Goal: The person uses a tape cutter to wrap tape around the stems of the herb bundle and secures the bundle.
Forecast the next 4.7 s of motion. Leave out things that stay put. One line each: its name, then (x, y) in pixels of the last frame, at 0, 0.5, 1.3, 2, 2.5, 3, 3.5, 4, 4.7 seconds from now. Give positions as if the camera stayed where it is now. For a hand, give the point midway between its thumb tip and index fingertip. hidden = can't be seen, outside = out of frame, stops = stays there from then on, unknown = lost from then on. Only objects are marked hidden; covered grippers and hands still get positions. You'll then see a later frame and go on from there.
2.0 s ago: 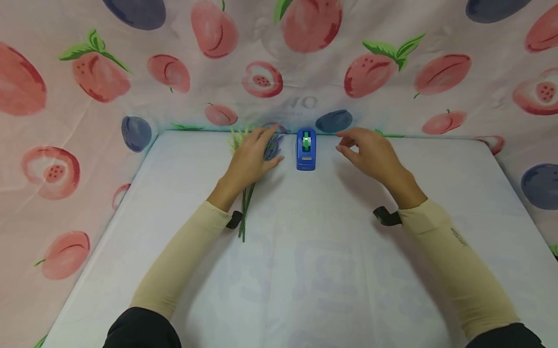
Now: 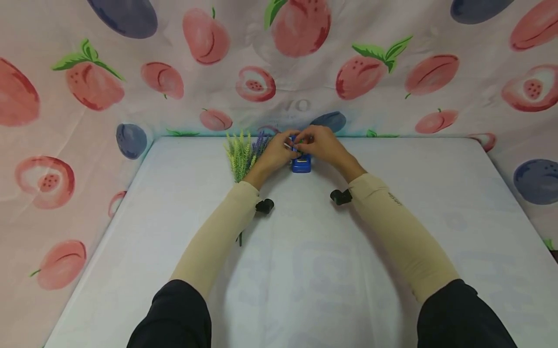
right hand: (297, 145) (298, 142) (297, 144) (302, 136) (302, 137) (303, 133) (302, 139) (306, 147) (307, 156)

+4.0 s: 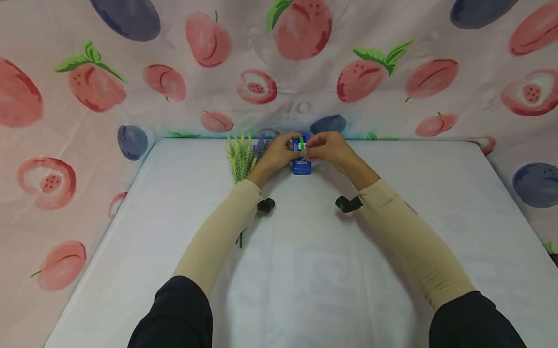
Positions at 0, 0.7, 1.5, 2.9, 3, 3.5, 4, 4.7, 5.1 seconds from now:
strip of clear tape: (303, 150) (303, 152) (304, 159) (304, 166) (304, 165) (303, 167) (303, 171) (303, 175) (303, 177)
right hand: (306, 150) (307, 159) (308, 165) (309, 174) (308, 173) (307, 178) (307, 182) (306, 187) (306, 191)

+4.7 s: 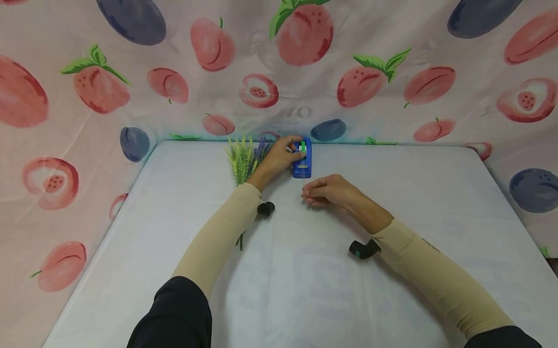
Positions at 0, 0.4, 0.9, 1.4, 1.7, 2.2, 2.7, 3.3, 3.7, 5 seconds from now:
strip of clear tape: (303, 178) (303, 180) (303, 183) (302, 186) (302, 187) (302, 192) stops
left hand: (306, 147) (306, 146) (306, 146) (305, 146) (305, 147) (305, 146) (304, 145) (284, 155) (266, 167) (253, 207)
right hand: (307, 190) (306, 194) (304, 201) (304, 207) (304, 210) (305, 216) stops

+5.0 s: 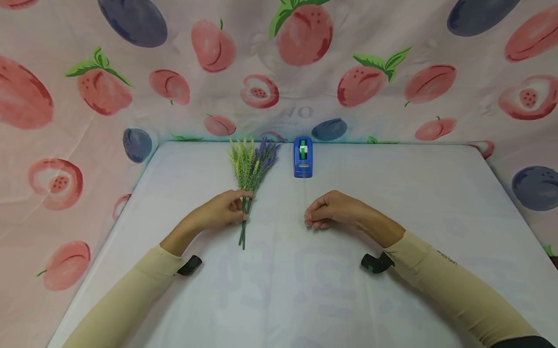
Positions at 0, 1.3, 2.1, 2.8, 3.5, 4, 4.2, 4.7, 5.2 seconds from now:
green and purple artificial herb bundle: (249, 180) (252, 179) (258, 176) (283, 166) (317, 159) (338, 169) (343, 176) (348, 183) (351, 184)
left hand: (255, 206) (249, 207) (254, 218) (267, 219) (290, 202) (295, 201) (298, 204) (302, 208) (301, 209)

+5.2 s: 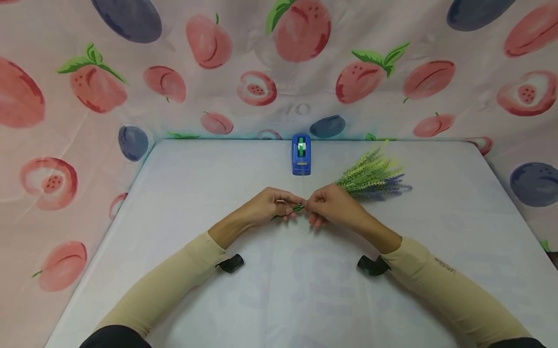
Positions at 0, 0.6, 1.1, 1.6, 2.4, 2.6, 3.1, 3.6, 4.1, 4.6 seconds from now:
green and purple artificial herb bundle: (348, 186) (350, 188) (352, 189) (353, 190) (362, 198) (363, 197) (361, 198) (356, 190) stops
left hand: (299, 207) (299, 206) (298, 205) (297, 203) (296, 202) (297, 203) (295, 200) (295, 197) stops
right hand: (307, 209) (311, 200) (306, 193) (313, 201) (318, 202) (317, 201) (316, 204) (316, 197) stops

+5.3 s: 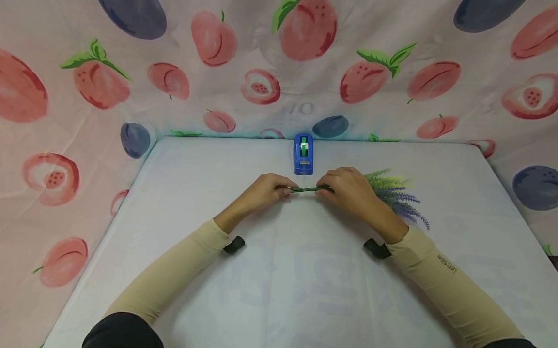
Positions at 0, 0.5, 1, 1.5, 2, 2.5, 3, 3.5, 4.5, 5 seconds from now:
green and purple artificial herb bundle: (360, 191) (363, 186) (363, 182) (361, 179) (358, 178) (358, 179) (358, 178) (357, 178) (361, 180) (363, 179)
left hand: (295, 191) (296, 192) (295, 191) (291, 188) (292, 185) (292, 183) (292, 183) (292, 181) stops
right hand: (319, 191) (319, 187) (320, 187) (318, 186) (318, 185) (320, 181) (320, 184) (320, 183) (318, 179) (316, 179)

